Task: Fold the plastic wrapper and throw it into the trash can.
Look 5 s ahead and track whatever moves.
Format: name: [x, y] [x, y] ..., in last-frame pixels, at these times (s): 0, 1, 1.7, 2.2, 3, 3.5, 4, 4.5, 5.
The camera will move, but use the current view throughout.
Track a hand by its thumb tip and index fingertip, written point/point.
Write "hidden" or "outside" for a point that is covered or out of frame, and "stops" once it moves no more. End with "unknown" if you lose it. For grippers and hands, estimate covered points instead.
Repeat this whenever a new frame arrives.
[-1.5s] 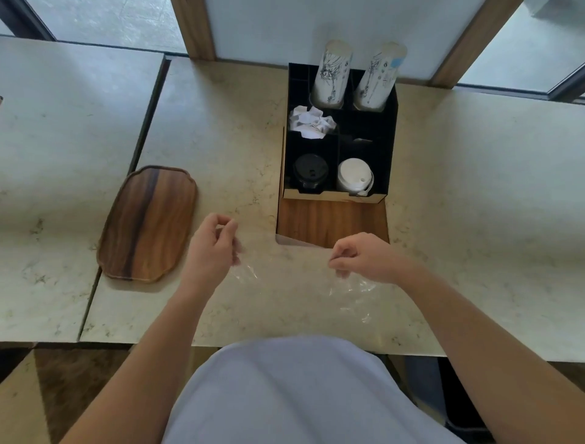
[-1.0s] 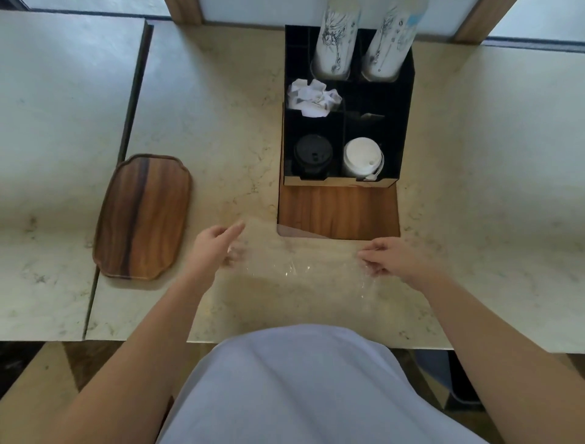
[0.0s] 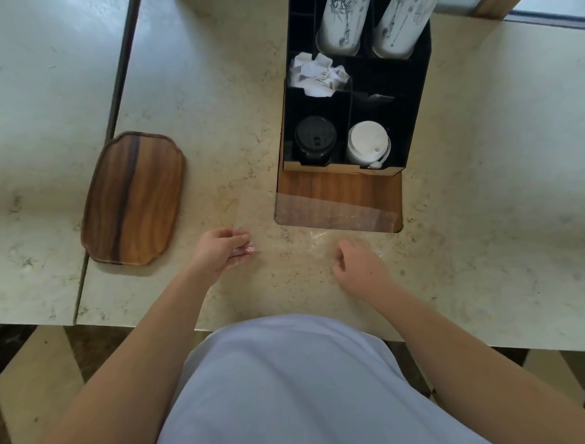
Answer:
clear plastic wrapper: [313, 235] [297, 238] [297, 243] [285, 240] [287, 240] [291, 245] stops
left hand: [247, 240]/[246, 237] [241, 222]/[244, 225] [245, 233]/[242, 230] [229, 230]/[225, 230] [241, 227]/[233, 236] [239, 230]/[238, 229] [241, 241]/[241, 247] [254, 241]/[247, 243] [255, 237]/[251, 232]
right hand: [339, 262]/[340, 262] [279, 195]/[281, 184] [254, 195]/[255, 198] [253, 186]/[254, 191] [264, 200]/[265, 193] [269, 193]/[270, 195] [280, 197]/[270, 199] [281, 210]/[279, 207] [277, 218]/[270, 207]

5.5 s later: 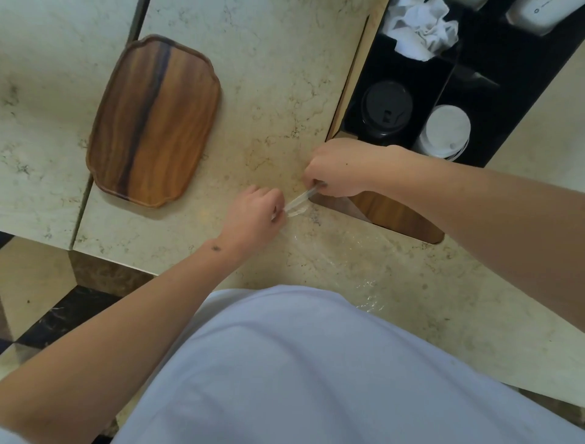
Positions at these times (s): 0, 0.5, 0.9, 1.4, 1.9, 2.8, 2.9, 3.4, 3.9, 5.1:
left hand: [275, 211]/[274, 211] [280, 228]/[276, 222] [285, 220]/[280, 214] [293, 217]/[287, 208] [294, 214]/[289, 202] [289, 230]/[280, 228] [288, 227]/[280, 224] [277, 219]/[275, 224] [287, 226]/[276, 233] [300, 234]/[291, 230]
right hand: [320, 186]/[316, 191] [334, 189]/[324, 183] [312, 203]/[305, 192] [321, 198]/[321, 198] [316, 201]/[320, 201] [333, 202]/[332, 196] [328, 205]/[332, 197] [334, 201]/[327, 198] [336, 205]/[341, 209] [333, 214]/[341, 212]

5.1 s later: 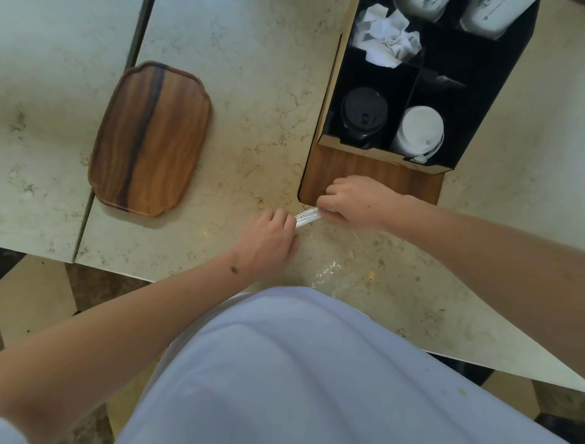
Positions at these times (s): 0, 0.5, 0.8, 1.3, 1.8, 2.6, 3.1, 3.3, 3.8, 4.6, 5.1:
left hand: [293, 233]/[284, 231] [289, 225]/[283, 218] [279, 231]/[285, 227] [291, 241]/[286, 244] [286, 235]/[287, 233] [288, 247]/[290, 240] [283, 240]/[286, 238] [275, 243]/[282, 243] [273, 246]/[280, 247] [291, 235]/[290, 234] [298, 221]/[297, 221]
right hand: [322, 211]/[329, 210] [319, 214]/[317, 207] [318, 210]/[319, 210] [323, 212]/[323, 213] [322, 212]/[321, 210] [333, 218]/[331, 218] [329, 217]/[327, 215] [331, 220]/[329, 215] [350, 218]/[344, 218] [329, 222]/[327, 219] [341, 229]/[343, 229]

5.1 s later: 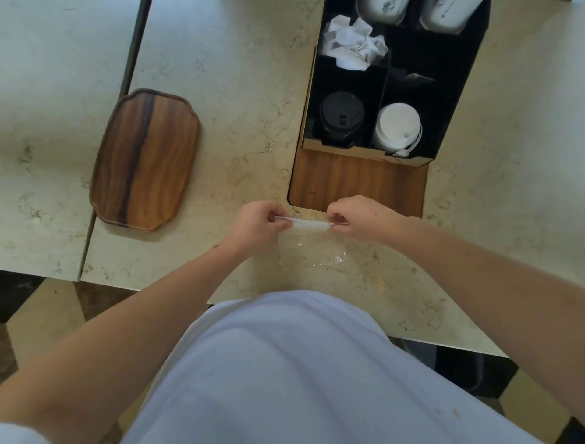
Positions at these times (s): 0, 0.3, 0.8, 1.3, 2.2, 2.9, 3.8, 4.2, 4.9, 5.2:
clear plastic wrapper: [308, 234] [309, 233] [311, 234] [314, 225] [315, 236] [317, 232] [318, 240] [317, 241] [319, 241] [318, 236]
left hand: [289, 223]/[288, 222] [291, 227]/[292, 220] [295, 227]/[298, 221] [297, 232]/[295, 215] [302, 233]/[307, 222] [292, 228]/[295, 231] [301, 239]/[297, 221] [295, 237]/[296, 231] [290, 232]/[288, 236] [290, 230]/[291, 229]
right hand: [332, 227]/[334, 227] [332, 228]/[334, 229] [334, 235]/[335, 232] [332, 234]/[334, 234] [330, 232]/[336, 239] [333, 228]/[327, 227] [335, 236]/[334, 228] [334, 239]/[335, 236] [333, 237]/[336, 238] [340, 230]/[336, 233]

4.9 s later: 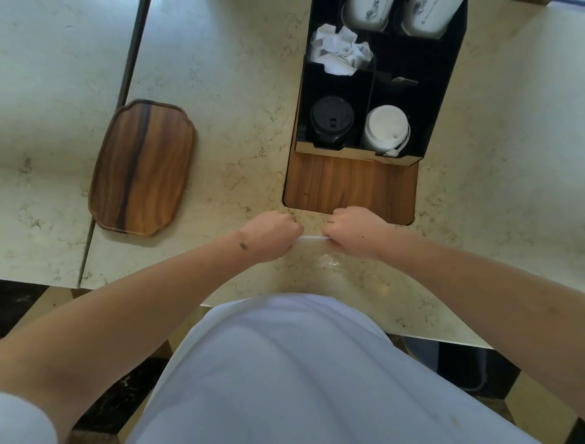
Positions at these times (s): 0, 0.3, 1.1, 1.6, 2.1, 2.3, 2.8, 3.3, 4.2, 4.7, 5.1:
clear plastic wrapper: [314, 241] [313, 236] [313, 247] [313, 247] [312, 253] [310, 256] [308, 254] [335, 267] outside outside outside
left hand: [286, 233]/[284, 237] [286, 230]/[287, 230] [272, 245]/[280, 247] [289, 247]/[289, 241] [284, 254]/[285, 257] [287, 262]/[284, 259] [298, 253]/[296, 252] [320, 258]/[319, 268] [558, 357]/[546, 361] outside outside
right hand: [328, 236]/[331, 237] [334, 229]/[331, 232] [349, 247]/[340, 246] [334, 246]/[334, 242] [346, 250]/[344, 253] [338, 261]/[340, 259] [303, 254]/[305, 248] [344, 271]/[345, 276] outside outside outside

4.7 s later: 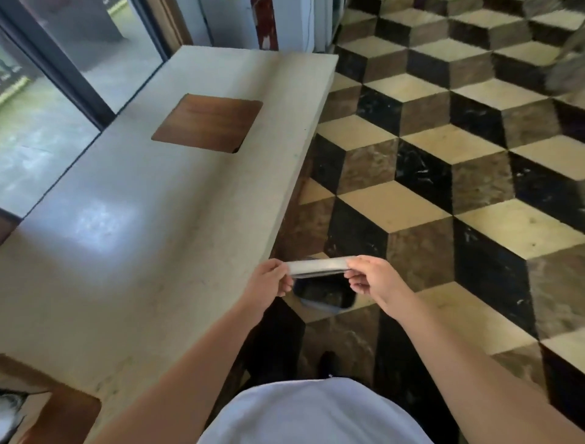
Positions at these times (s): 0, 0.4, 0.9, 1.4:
clear plastic wrapper: [319, 266] [343, 269] [331, 278] [318, 272]
left hand: [283, 268]/[292, 271] [290, 243]/[284, 222] [273, 236]/[273, 208] [273, 237]/[272, 210]
right hand: [349, 262]/[343, 265] [362, 280]/[358, 283] [344, 283]/[342, 283] [331, 272]/[331, 278]

